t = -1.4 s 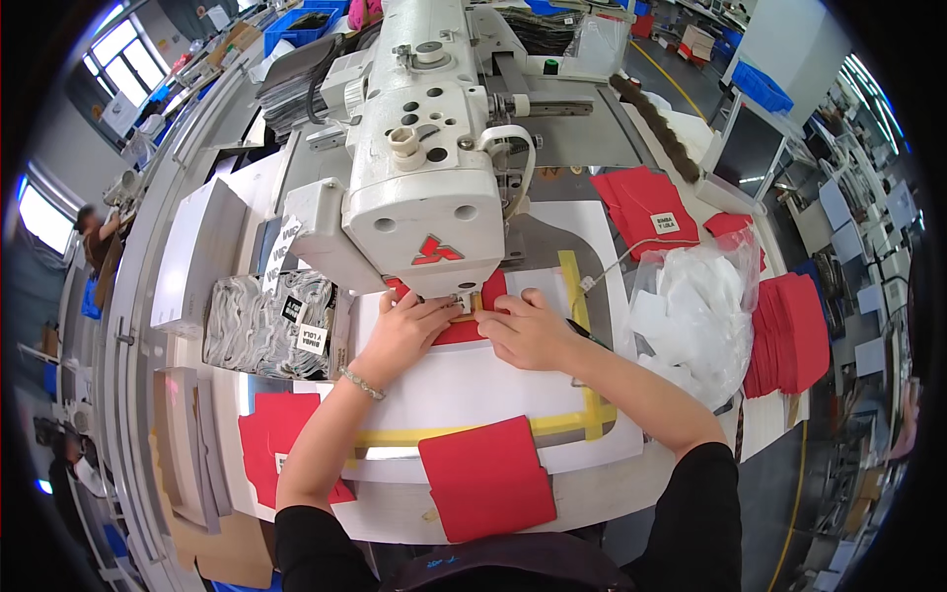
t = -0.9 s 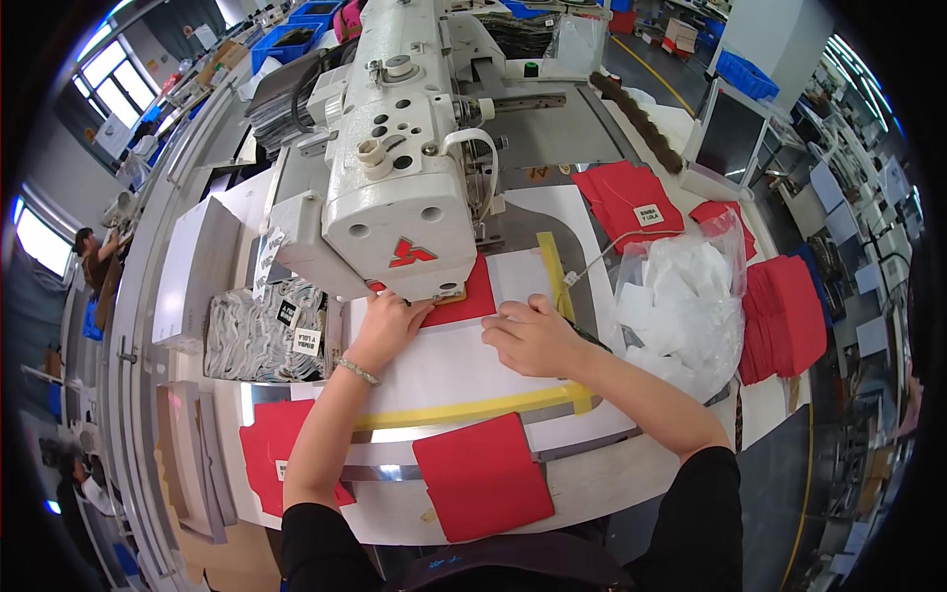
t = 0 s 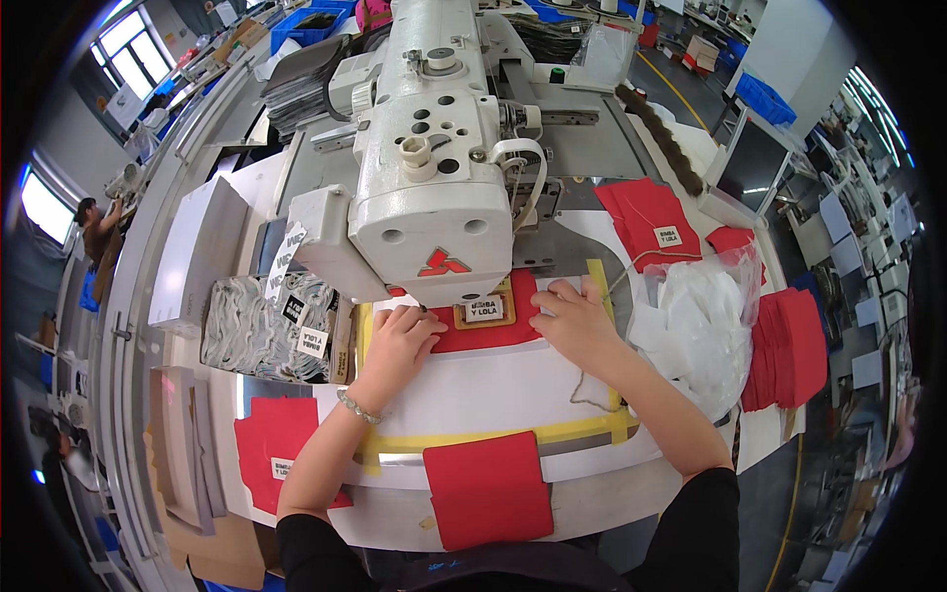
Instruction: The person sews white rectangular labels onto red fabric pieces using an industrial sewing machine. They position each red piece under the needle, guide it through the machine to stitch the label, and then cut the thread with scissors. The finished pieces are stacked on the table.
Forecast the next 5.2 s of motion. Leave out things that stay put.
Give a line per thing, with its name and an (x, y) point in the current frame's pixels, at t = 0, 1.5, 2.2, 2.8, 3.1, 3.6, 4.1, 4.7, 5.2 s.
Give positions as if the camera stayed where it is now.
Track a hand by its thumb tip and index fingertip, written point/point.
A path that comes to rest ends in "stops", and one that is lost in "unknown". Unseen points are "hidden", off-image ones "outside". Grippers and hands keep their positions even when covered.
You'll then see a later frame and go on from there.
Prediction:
red fabric piece with sewn label: (482, 308) (478, 351) (479, 353) (423, 384) (419, 390) (414, 403) stops
black thread snips: hidden (593, 355) (599, 367) (517, 354) (481, 350) (507, 369) (535, 400) (506, 387) hidden
left hand: (434, 340)/(441, 330) (435, 415)/(447, 398) (448, 421)/(452, 397) (431, 460)/(444, 444) (426, 468)/(437, 452) (403, 472)/(407, 458) (424, 431)/(434, 413) stops
right hand: (549, 330)/(545, 330) (591, 377)/(609, 354) (614, 379)/(616, 366) (528, 361)/(505, 339) (500, 354)/(474, 338) (514, 379)/(504, 354) (542, 410)/(531, 380) (512, 397)/(482, 388) (478, 405)/(457, 410)

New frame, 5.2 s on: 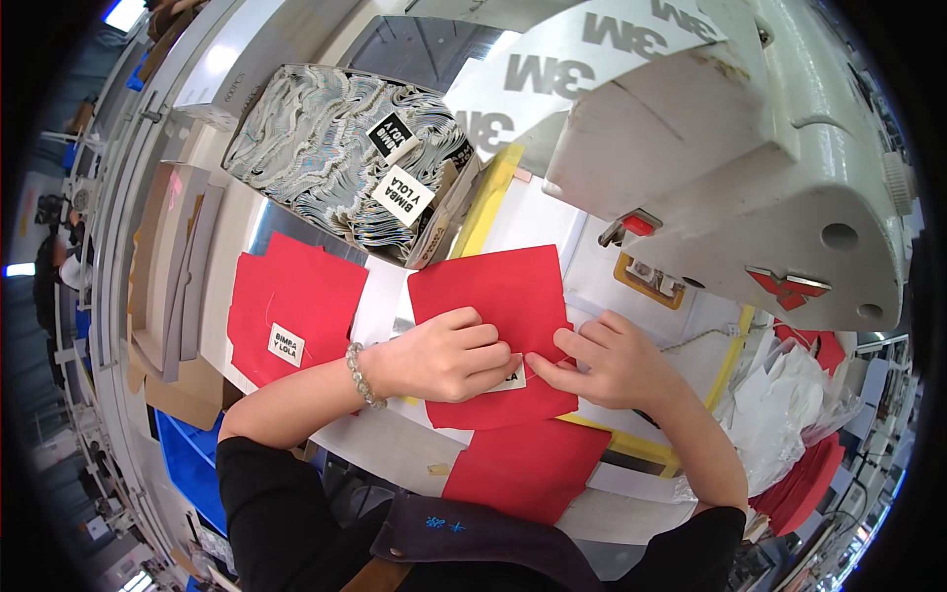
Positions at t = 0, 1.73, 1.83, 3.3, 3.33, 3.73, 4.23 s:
red fabric piece with sewn label: (494, 334) (496, 343) (494, 345) (387, 383) (390, 383) (402, 397) (403, 402)
black thread snips: hidden (618, 395) (633, 400) (645, 411) (646, 414) stops
left hand: (490, 366)/(510, 355) (489, 395)/(493, 379) (487, 427)/(492, 411) (340, 399)/(350, 403) (340, 407)/(351, 404) (387, 413)/(399, 385) (480, 424)/(506, 406)
right hand: (567, 368)/(543, 363) (624, 392)/(608, 370) (636, 403)/(635, 379) (642, 420)/(658, 408) (640, 421)/(657, 408) (688, 438)/(704, 429) (717, 474)/(730, 461)

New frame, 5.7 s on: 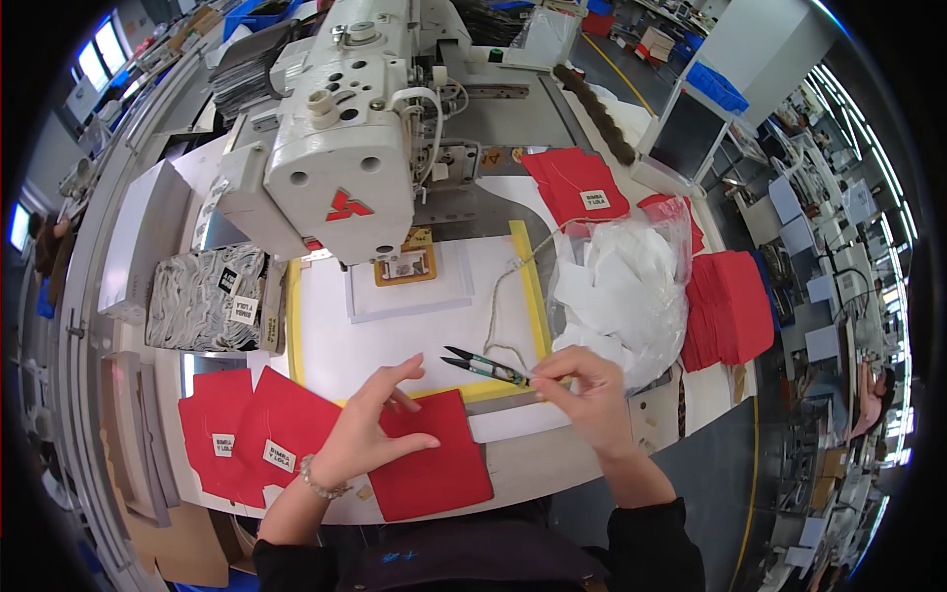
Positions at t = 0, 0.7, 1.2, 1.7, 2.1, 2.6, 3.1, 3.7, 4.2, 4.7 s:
black thread snips: (487, 367) (487, 367) (487, 367) (487, 367) (487, 367) (487, 367) (487, 367) (487, 367) (510, 353) (516, 354)
thin translucent white backing sheet: (511, 382) (422, 311) (424, 304) (413, 283) (412, 280) (416, 281) (418, 278) (409, 277) stops
left hand: (430, 429)/(426, 377) (400, 322)/(407, 309) (417, 363)/(423, 303) (422, 342)/(404, 280) (409, 320)/(370, 269) (406, 342)/(389, 297) (442, 330)/(422, 275) (434, 322)/(426, 277) (434, 419)/(435, 413) (425, 425)/(428, 417)
right hand: (535, 383)/(538, 383) (450, 318)/(441, 315) (449, 320)/(441, 302) (456, 324)/(440, 299) (455, 318)/(440, 293) (450, 311)/(441, 289) (450, 310)/(446, 290) (466, 338)/(462, 307) (523, 375)/(525, 367) (507, 419)/(493, 410)

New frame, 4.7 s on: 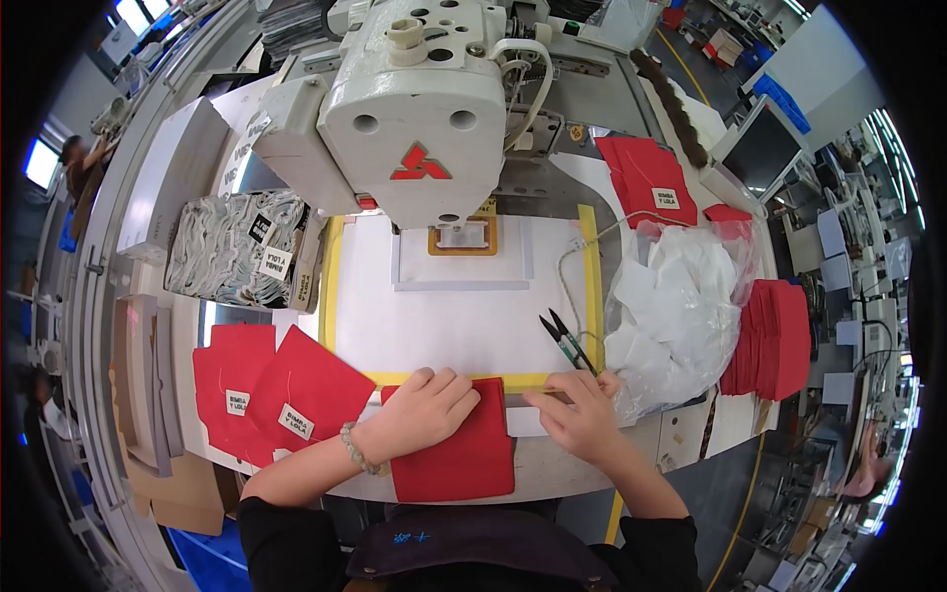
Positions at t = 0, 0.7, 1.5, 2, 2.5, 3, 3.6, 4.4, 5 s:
red fabric piece: (451, 440) (557, 296) (506, 247) (464, 244) stops
left hand: (457, 407)/(462, 399) (529, 370)/(548, 323) (446, 292)/(460, 278) (418, 282)/(425, 263) (412, 295)/(401, 268) (414, 300)/(407, 281) (413, 296)/(411, 286) (406, 298)/(408, 289) (406, 301)/(414, 281)
right hand: (543, 412)/(531, 402) (578, 337)/(597, 277) (536, 270)/(561, 203) (520, 289)/(504, 266) (519, 285)/(503, 268) (526, 288)/(505, 269) (549, 287)/(530, 280) (529, 272)/(522, 251) (529, 313)/(519, 280)

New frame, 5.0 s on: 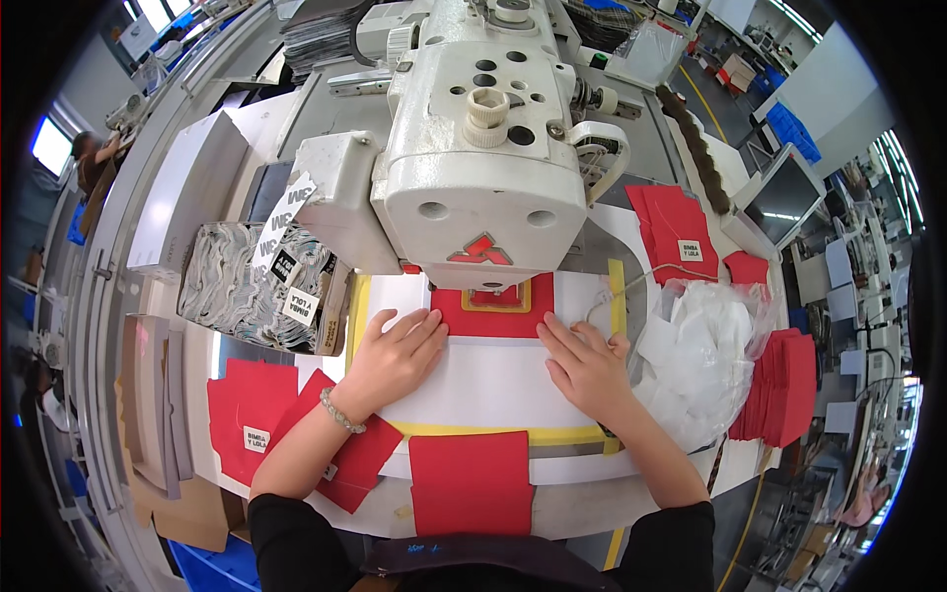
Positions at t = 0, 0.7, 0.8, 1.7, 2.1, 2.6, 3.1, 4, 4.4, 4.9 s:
white BIMBA Y LOLA label: (300, 306) (298, 307) (300, 308) (469, 354) (482, 322) (497, 297) (496, 294) (500, 297) (499, 298) (492, 294)
left hand: (432, 348)/(442, 329) (308, 311)/(324, 283) (304, 323)/(323, 290) (453, 347)/(462, 346) (442, 334)/(455, 305) (478, 368)/(482, 312) (486, 371)/(485, 307) (495, 366)/(490, 302) (500, 366)/(502, 299) (500, 367)/(502, 314)
right hand: (553, 362)/(546, 332) (556, 360)/(547, 328) (556, 359)/(547, 328) (487, 360)/(484, 341) (500, 327)/(494, 306) (516, 294)/(506, 290) (512, 291)/(508, 286) (531, 301)/(521, 284) (534, 324)/(520, 307) (528, 321)/(517, 299)

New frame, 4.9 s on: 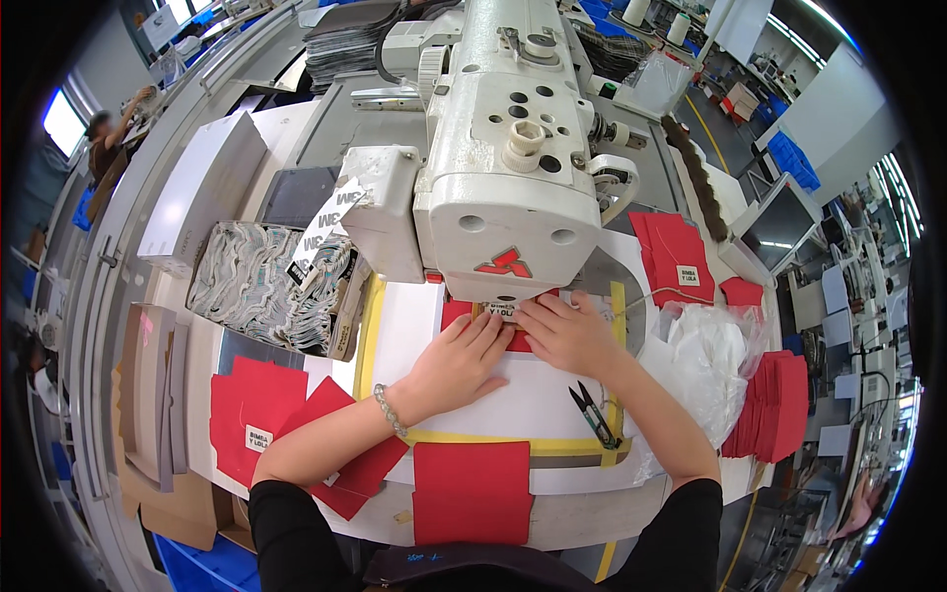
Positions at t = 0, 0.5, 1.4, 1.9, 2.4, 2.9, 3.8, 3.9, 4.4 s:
red fabric piece: (499, 321) (501, 319) (501, 318) (499, 319) (506, 315) (497, 303) (479, 314) (478, 314) (486, 316)
white BIMBA Y LOLA label: (500, 309) (501, 308) (500, 310) (497, 315) (492, 311) (486, 309) (474, 307) (475, 308) (488, 313)
left hand: (503, 380)/(508, 329) (489, 374)/(490, 319) (487, 355)/(466, 294) (485, 360)/(462, 298) (480, 353)/(464, 293) (477, 337)/(466, 281) (452, 353)/(429, 298) (450, 350)/(432, 296) (459, 342)/(474, 315)
right hand: (532, 338)/(523, 316) (518, 344)/(511, 321) (519, 341)/(504, 318) (518, 341)/(501, 319) (516, 338)/(500, 317) (515, 323)/(499, 303) (515, 342)/(494, 330) (514, 344)/(496, 330) (516, 341)/(505, 328)

